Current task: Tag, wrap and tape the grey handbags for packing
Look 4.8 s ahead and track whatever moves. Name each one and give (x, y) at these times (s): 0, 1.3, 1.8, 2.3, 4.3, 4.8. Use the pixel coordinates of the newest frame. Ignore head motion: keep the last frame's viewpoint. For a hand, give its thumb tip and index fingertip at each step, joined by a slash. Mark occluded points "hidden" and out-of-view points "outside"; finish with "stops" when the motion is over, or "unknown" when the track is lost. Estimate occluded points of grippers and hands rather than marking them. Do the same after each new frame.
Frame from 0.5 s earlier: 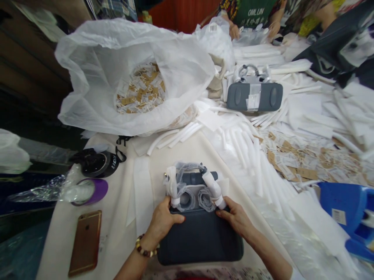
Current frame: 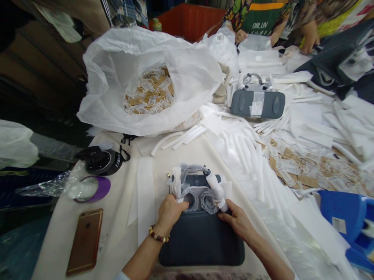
grey handbag with wrapped handle: (201, 226) (204, 203) (206, 207) (208, 211) (212, 202) (211, 184)
left hand: (187, 204)/(183, 200) (200, 177)/(197, 180) unknown
right hand: (221, 214)/(218, 208) (215, 215)/(218, 197) outside unknown

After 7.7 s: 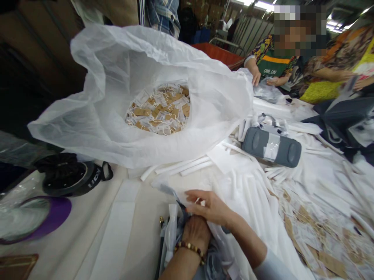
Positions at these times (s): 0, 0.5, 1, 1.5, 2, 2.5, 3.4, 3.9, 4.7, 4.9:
grey handbag with wrapped handle: (199, 264) (198, 267) (199, 276) outside outside stops
translucent white wrapping strip: (213, 227) (203, 198) (206, 229) (207, 244) outside outside outside outside outside outside
left hand: (206, 217)/(213, 214) (199, 210)/(203, 193) (213, 222)/(209, 215) (211, 276)/(222, 274) outside unknown
right hand: (192, 203)/(188, 193) (205, 201)/(205, 205) (219, 274)/(206, 264) (220, 268)/(216, 247) outside/(203, 276) outside outside outside outside outside

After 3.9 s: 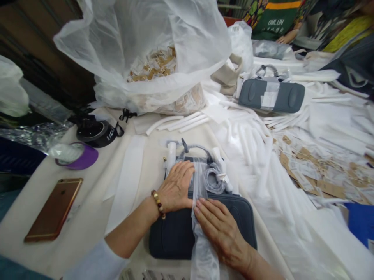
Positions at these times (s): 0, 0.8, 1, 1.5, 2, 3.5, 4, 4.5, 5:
translucent white wrapping strip: (202, 226) (200, 245) (199, 243) (197, 248) (197, 238) (195, 262) (198, 258) (196, 255) (197, 259)
left hand: (194, 198)/(195, 172) (193, 222)/(204, 212) (193, 220)/(203, 209) (198, 227)/(205, 213) (199, 234)/(206, 219) (204, 243)/(206, 218) (204, 251)/(205, 222) (204, 251)/(205, 222) (203, 246)/(206, 223)
right hand: (207, 230)/(191, 212) (207, 248)/(188, 232) (205, 256)/(188, 239) outside outside/(214, 279) outside outside outside outside

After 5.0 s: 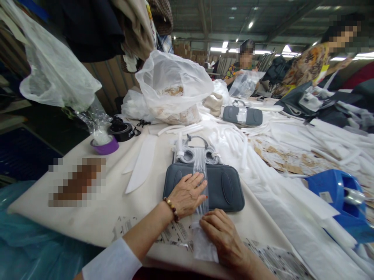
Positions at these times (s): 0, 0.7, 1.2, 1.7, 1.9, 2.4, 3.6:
translucent white wrapping strip: (202, 202) (201, 202) (201, 202) (201, 204) (202, 204) (201, 200) (201, 180)
left hand: (206, 197)/(207, 183) (204, 198)/(204, 175) (203, 200)/(205, 175) (203, 204)/(206, 176) (203, 204)/(206, 175) (203, 209)/(206, 175) (195, 200)/(206, 176)
right hand: (208, 230)/(199, 228) (210, 232)/(198, 226) (212, 243)/(200, 230) (205, 254)/(191, 242) (206, 252)/(192, 243) (209, 234)/(196, 232) (200, 188)/(201, 192)

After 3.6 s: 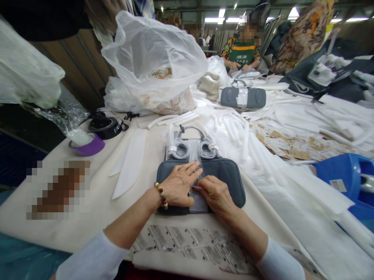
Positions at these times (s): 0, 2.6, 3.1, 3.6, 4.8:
translucent white wrapping strip: (197, 177) hidden hidden (194, 170) (197, 179)
piece of clear tape: hidden outside outside outside (193, 175)
right hand: (196, 186)/(197, 191) outside outside outside (198, 174)/(198, 177)

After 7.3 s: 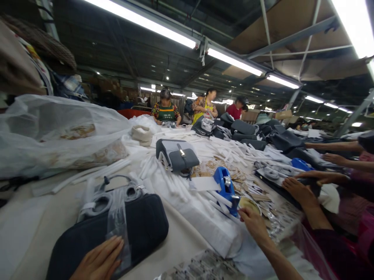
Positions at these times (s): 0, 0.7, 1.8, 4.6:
translucent white wrapping strip: (118, 226) (137, 222) (142, 216) (133, 215)
piece of clear tape: (240, 210) (133, 255) (112, 240) hidden
right hand: (240, 210)/(240, 217) (144, 248)/(148, 258) (119, 237)/(110, 242) unknown

